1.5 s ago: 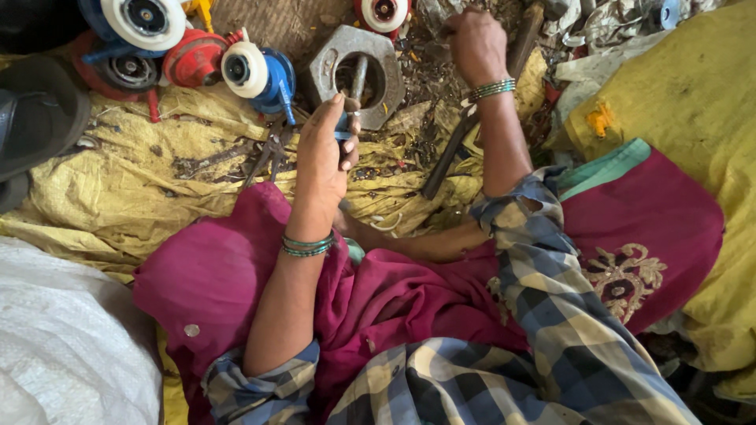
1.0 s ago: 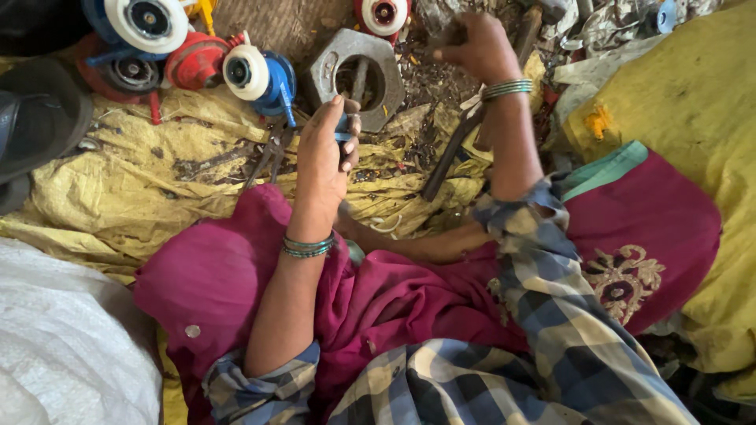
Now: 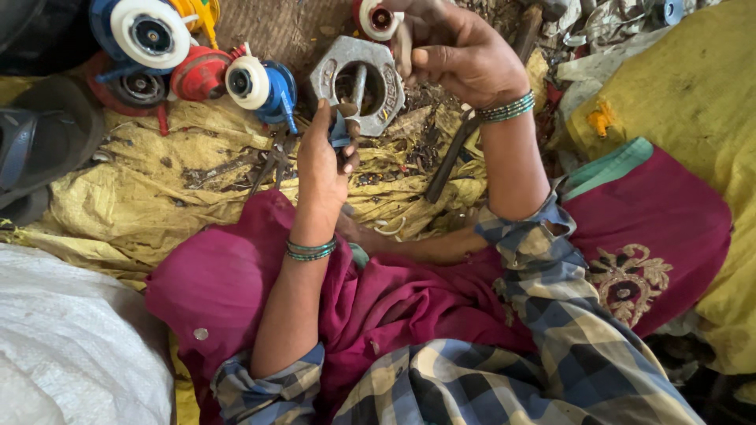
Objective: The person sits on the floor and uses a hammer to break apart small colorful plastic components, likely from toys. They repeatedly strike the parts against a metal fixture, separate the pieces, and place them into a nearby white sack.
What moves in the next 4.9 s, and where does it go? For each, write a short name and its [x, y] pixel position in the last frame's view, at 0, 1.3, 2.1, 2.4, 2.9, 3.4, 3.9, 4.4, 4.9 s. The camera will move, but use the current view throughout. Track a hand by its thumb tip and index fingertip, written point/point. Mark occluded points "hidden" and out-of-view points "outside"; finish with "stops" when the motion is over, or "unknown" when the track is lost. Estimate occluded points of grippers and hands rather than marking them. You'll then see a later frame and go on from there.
blue plastic fragments: [340, 129] [340, 126] [346, 115] [349, 116] [335, 126] [322, 135] stops
left hand: [322, 104]/[349, 111] [323, 102]/[348, 109] [328, 94]/[352, 101] [329, 93]/[354, 99] [317, 104]/[342, 109] [301, 109]/[328, 115] stops
right hand: [418, 58]/[394, 20] [414, 45]/[413, 31] [386, 62]/[391, 48] outside [482, 3]/outside [409, 40]/[404, 31] [437, 4]/[431, 4] outside [396, 29]/[399, 28]

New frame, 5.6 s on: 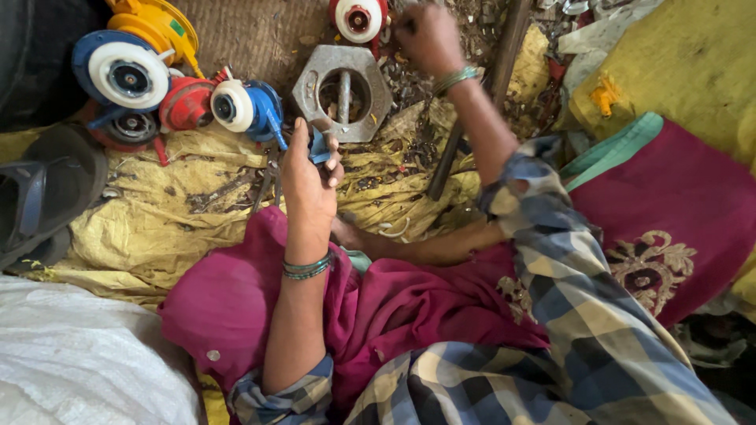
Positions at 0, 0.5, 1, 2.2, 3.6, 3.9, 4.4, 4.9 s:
left hand: [297, 123]/[322, 126] [300, 122]/[324, 123] [305, 124]/[324, 128] [298, 130]/[317, 134] [306, 126]/[324, 131] [307, 126]/[325, 131] [311, 127]/[329, 132] [315, 125]/[333, 130]
right hand: [388, 19]/[395, 16] [370, 73]/[365, 61] [359, 25]/outside outside unknown

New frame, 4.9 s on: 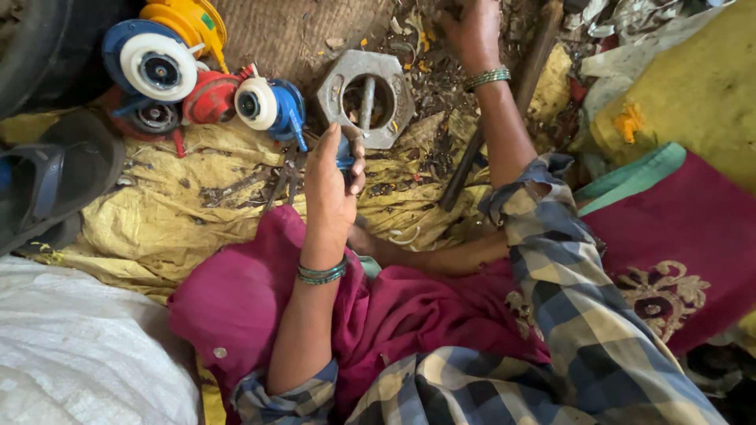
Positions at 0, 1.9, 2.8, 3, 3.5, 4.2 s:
blue plastic fragments: [345, 153] [326, 139] [344, 118] [356, 111] [327, 103] hidden
left hand: [333, 128]/[351, 134] [298, 113]/[319, 116] [324, 96]/[340, 103] [335, 92]/[352, 94] [279, 95]/[310, 58] outside
right hand: [428, 2]/outside outside outside outside [407, 71]/[400, 51] [430, 81]/[429, 58]

